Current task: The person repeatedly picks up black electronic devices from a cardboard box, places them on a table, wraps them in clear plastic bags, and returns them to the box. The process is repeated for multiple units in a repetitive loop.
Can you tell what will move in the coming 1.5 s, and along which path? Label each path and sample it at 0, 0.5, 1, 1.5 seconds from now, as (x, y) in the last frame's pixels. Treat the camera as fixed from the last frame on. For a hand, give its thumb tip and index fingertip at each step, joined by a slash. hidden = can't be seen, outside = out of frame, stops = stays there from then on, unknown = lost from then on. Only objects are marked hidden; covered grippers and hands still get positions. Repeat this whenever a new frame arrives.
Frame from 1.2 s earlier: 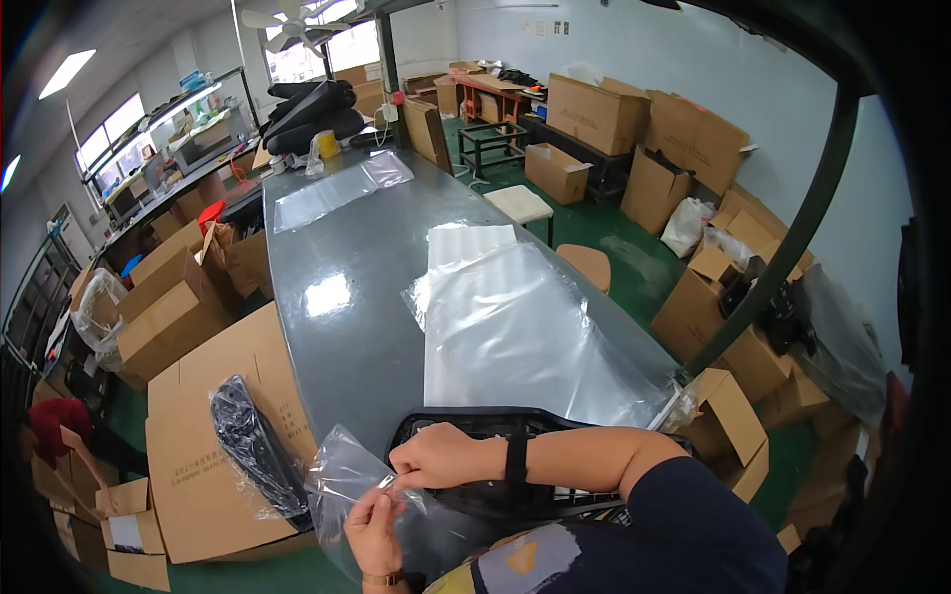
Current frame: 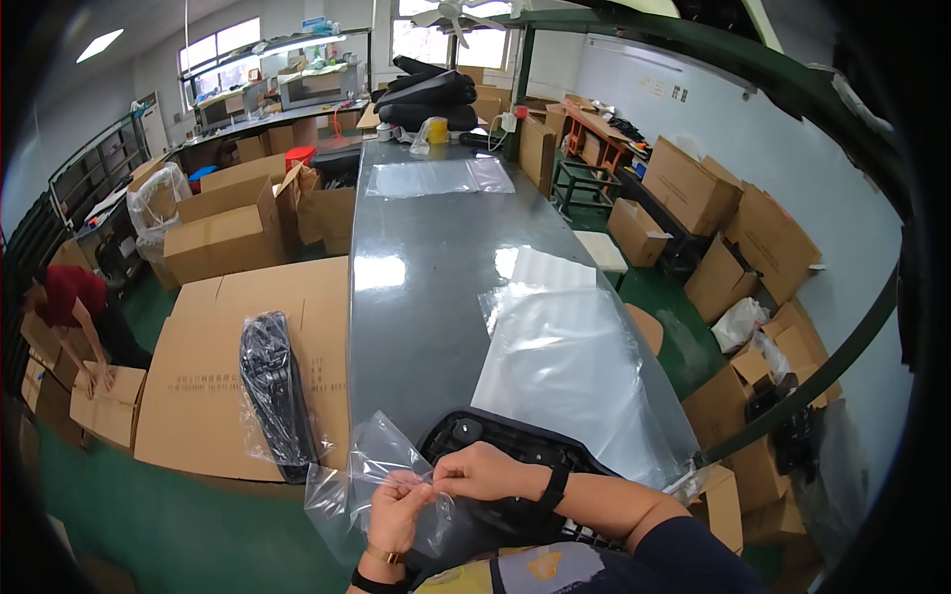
left hand: (425, 490)/(418, 477) (417, 480)/(422, 477) (449, 508)/(435, 501) (387, 461)/(388, 465)
right hand: (438, 486)/(446, 486) (434, 477)/(439, 474) (428, 506)/(446, 491) (438, 436)/(437, 423)

